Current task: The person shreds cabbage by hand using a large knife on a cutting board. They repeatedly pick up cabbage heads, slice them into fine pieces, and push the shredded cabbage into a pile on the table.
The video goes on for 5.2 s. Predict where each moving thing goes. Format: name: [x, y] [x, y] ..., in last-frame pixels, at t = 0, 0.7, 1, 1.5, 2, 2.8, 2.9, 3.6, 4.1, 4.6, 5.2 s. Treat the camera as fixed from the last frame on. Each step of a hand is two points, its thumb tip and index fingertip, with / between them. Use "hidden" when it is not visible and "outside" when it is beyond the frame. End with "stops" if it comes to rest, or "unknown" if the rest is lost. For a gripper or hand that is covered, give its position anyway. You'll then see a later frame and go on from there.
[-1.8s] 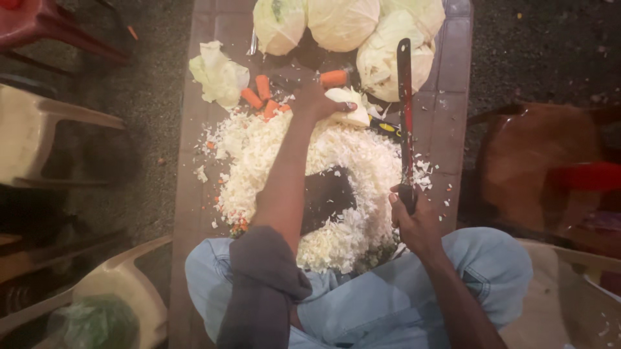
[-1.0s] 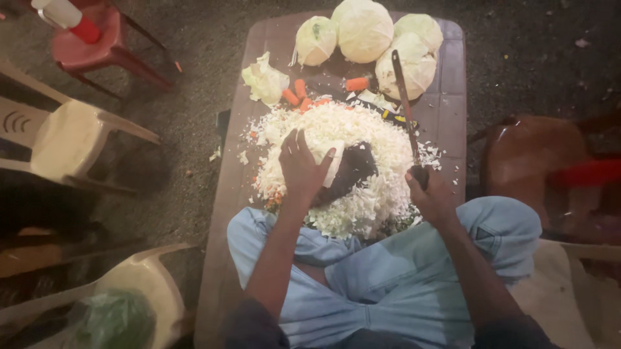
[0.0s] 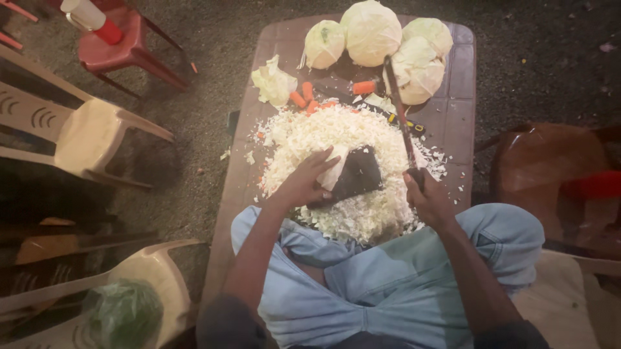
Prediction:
large black-handled knife: [403, 124] [359, 162] [361, 169] [358, 161] [357, 160] [353, 158] [354, 158] [358, 161] [360, 170] [350, 159] [354, 170]
cabbage wedge: [331, 169] [351, 175] [354, 176] [355, 176] [354, 172] [354, 171] [354, 171] [358, 172] stops
left hand: [329, 197]/[340, 158] [346, 187]/[357, 168] [346, 183]/[357, 170] [348, 184]/[358, 173] [347, 187]/[356, 169] [348, 180]/[353, 170] [346, 181]/[353, 169] [347, 181]/[351, 169] [343, 180]/[350, 168] [341, 179]/[348, 170] [347, 184]/[346, 171]
right hand: [407, 177]/[407, 179] [370, 205]/[379, 203] [376, 217]/[386, 217] [370, 212]/[381, 210] [370, 210]/[381, 205] [364, 204]/[378, 204] [366, 208]/[379, 206] [368, 203]/[379, 204] [372, 219]/[384, 222] [363, 209]/[373, 203] [371, 218]/[384, 221]

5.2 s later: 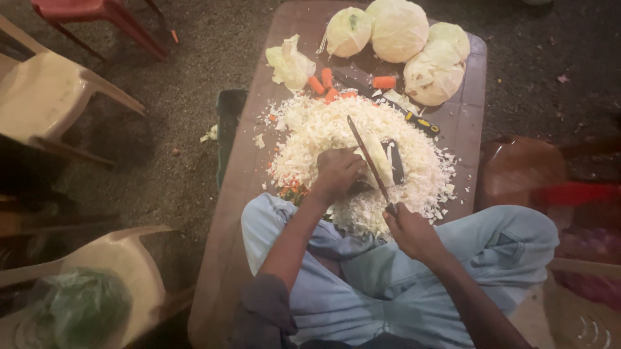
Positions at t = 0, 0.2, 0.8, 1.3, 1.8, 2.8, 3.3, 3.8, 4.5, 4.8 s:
large black-handled knife: [371, 165] [363, 153] [359, 154] [369, 165] [361, 152] [360, 157] [357, 154] [371, 147] [435, 152] [396, 157]
left hand: [363, 179]/[364, 165] [362, 178]/[364, 165] [361, 178]/[364, 169] [359, 174]/[364, 170] [356, 169]/[362, 168] [355, 170]/[356, 167] [355, 167]/[357, 163] [364, 176]/[357, 161] [378, 176]/[382, 150] [372, 182]/[381, 146]
right hand: [388, 214]/[397, 217] [376, 203]/[387, 202] [373, 204]/[377, 200] [386, 214]/[395, 216] [373, 198]/[379, 193] [373, 203]/[381, 200] [368, 208]/[380, 202] [383, 201]/[385, 200] [428, 205]/[428, 203] [406, 205]/[413, 203]

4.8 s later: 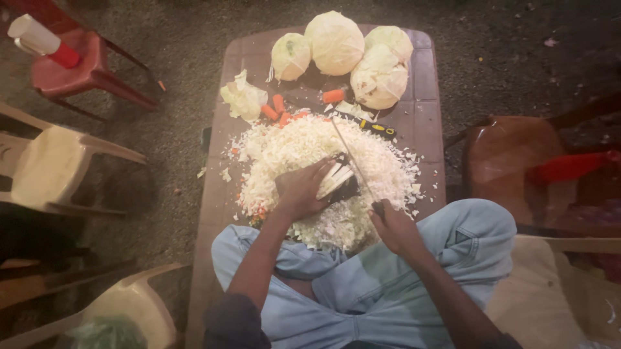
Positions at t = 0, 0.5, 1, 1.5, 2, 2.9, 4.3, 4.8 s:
left hand: [333, 196]/[333, 161] [334, 196]/[329, 161] [361, 178]/[345, 156] [348, 179]/[346, 172] [349, 179]/[348, 171] [352, 184]/[352, 176] [346, 181]/[346, 174] [346, 181]/[343, 175]

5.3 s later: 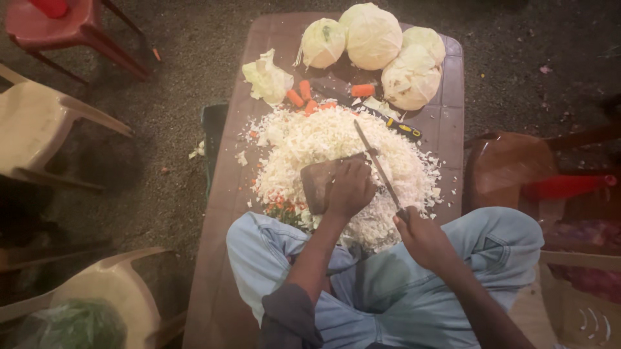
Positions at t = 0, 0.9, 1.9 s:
right hand: [398, 220]/[407, 219] [388, 204]/[398, 202] [397, 217]/[406, 219]

